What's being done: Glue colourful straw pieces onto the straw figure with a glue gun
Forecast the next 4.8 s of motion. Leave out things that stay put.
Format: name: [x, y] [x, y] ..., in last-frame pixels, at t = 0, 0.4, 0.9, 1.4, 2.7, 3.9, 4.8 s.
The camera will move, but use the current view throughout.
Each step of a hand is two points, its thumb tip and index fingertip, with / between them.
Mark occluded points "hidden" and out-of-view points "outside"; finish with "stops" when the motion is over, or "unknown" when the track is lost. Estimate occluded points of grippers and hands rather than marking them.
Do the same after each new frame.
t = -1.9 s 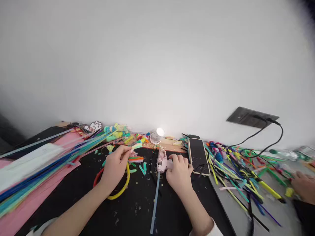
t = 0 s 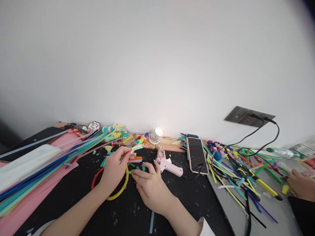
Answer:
small green and yellow straw figure: [136, 147] [138, 149] [141, 151] [149, 162] [150, 164] stops
left hand: [131, 151]/[132, 154] [132, 152]/[133, 154] [135, 154]/[137, 157] [143, 161]/[145, 168] [147, 169]/[148, 168] [148, 168]/[149, 168] [148, 166]/[147, 167]
right hand: [137, 183]/[128, 178] [149, 171]/[143, 175] [148, 173]/[144, 170] [155, 165]/[159, 161] [155, 165]/[161, 163] [152, 164]/[151, 165] [154, 169]/[149, 165]

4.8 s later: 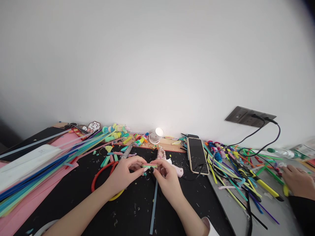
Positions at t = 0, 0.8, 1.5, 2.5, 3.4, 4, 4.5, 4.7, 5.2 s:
pink hot glue gun: [164, 158] [164, 158] [164, 158] [163, 157] [159, 164] [161, 163] [162, 162] [162, 162] [166, 158]
small green and yellow straw figure: [150, 167] [151, 166] [145, 155] [141, 153] [143, 156] [142, 155] [142, 155] [142, 154] [138, 150]
left hand: [148, 167]/[147, 168] [146, 168]/[148, 169] [140, 158]/[141, 157] [135, 156]/[137, 155] [138, 158]/[140, 157] [137, 156]/[139, 156] [137, 156]/[139, 157] [137, 156]/[140, 158] [134, 153]/[135, 153]
right hand: [154, 170]/[150, 165] [154, 169]/[149, 165] [166, 160]/[163, 159] [166, 164]/[165, 155] [156, 170]/[154, 171] [158, 168]/[156, 170] [159, 167]/[159, 173] [160, 167]/[160, 173] [165, 162]/[164, 165]

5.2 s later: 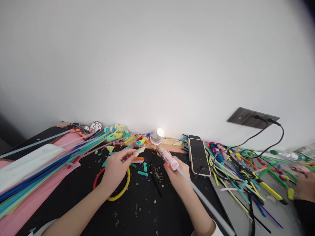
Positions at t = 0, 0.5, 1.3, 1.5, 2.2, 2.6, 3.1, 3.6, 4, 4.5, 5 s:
small green and yellow straw figure: [140, 151] [135, 148] [139, 150] [136, 148] [122, 142] [124, 144] [121, 141] [123, 143] [124, 144] [135, 152] [148, 163]
short teal straw piece: [145, 167] [145, 167] [147, 167] [147, 167] [147, 176] stops
left hand: [135, 154]/[137, 153] [133, 150]/[132, 149] [136, 152]/[134, 151] [134, 150]/[132, 149] [121, 142]/[118, 143] stops
right hand: [166, 162]/[166, 166] [170, 168]/[168, 157] [154, 170]/[151, 172] [153, 171]/[149, 171] [156, 168]/[153, 178] [156, 168]/[152, 178] [159, 166]/[154, 175] [158, 167]/[154, 177] [158, 167]/[154, 177] [159, 166]/[155, 177] [159, 165]/[154, 161]

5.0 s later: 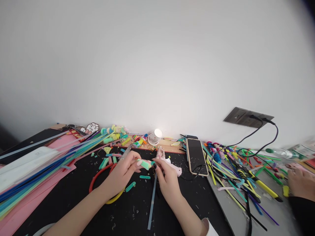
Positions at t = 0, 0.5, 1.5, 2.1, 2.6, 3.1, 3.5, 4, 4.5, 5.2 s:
small green and yellow straw figure: [145, 164] [147, 167] [148, 167] [147, 169] [147, 166] [147, 168] [149, 167] stops
left hand: [140, 158]/[140, 162] [143, 163]/[142, 167] [144, 166]/[145, 167] [145, 168]/[146, 170] [145, 165]/[144, 167] [147, 165]/[145, 168] [147, 166]/[146, 168] [147, 167]/[147, 167] [145, 167]/[143, 174] [147, 170]/[148, 167]
right hand: [157, 166]/[152, 162] [156, 167]/[151, 166] [159, 166]/[151, 167] [157, 167]/[149, 169] [154, 172]/[145, 164] [153, 172]/[146, 165] [153, 170]/[148, 165] [153, 170]/[149, 165] [153, 170]/[148, 166] [152, 171]/[152, 168]

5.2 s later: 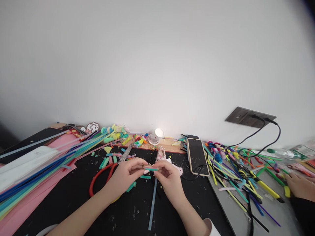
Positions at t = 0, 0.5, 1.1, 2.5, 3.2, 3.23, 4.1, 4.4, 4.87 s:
left hand: [147, 170]/[149, 167] [147, 169]/[149, 174] [147, 169]/[149, 176] [146, 169]/[148, 175] [146, 169]/[148, 162] [146, 168]/[146, 163] [143, 158]/[136, 168] [143, 161]/[133, 162] [141, 158]/[142, 163]

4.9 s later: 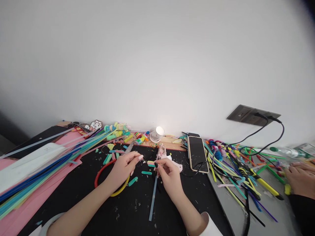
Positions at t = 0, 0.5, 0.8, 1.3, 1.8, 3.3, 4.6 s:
pink hot glue gun: [164, 156] [164, 156] [162, 158] [166, 155] [161, 163] [163, 159] [160, 154]
small green and yellow straw figure: [152, 164] [151, 163] [146, 155] [144, 152] [143, 151] [141, 150] [152, 165]
left hand: [142, 155]/[143, 160] [147, 162]/[149, 165] [142, 156]/[143, 159] [140, 154]/[140, 155] [140, 153]/[141, 154] [138, 151]/[138, 153] [148, 165]/[149, 165]
right hand: [154, 163]/[154, 165] [156, 166]/[153, 163] [168, 162]/[166, 158] [167, 161]/[166, 154] [159, 167]/[159, 169] [165, 164]/[164, 159] [155, 168]/[152, 166]

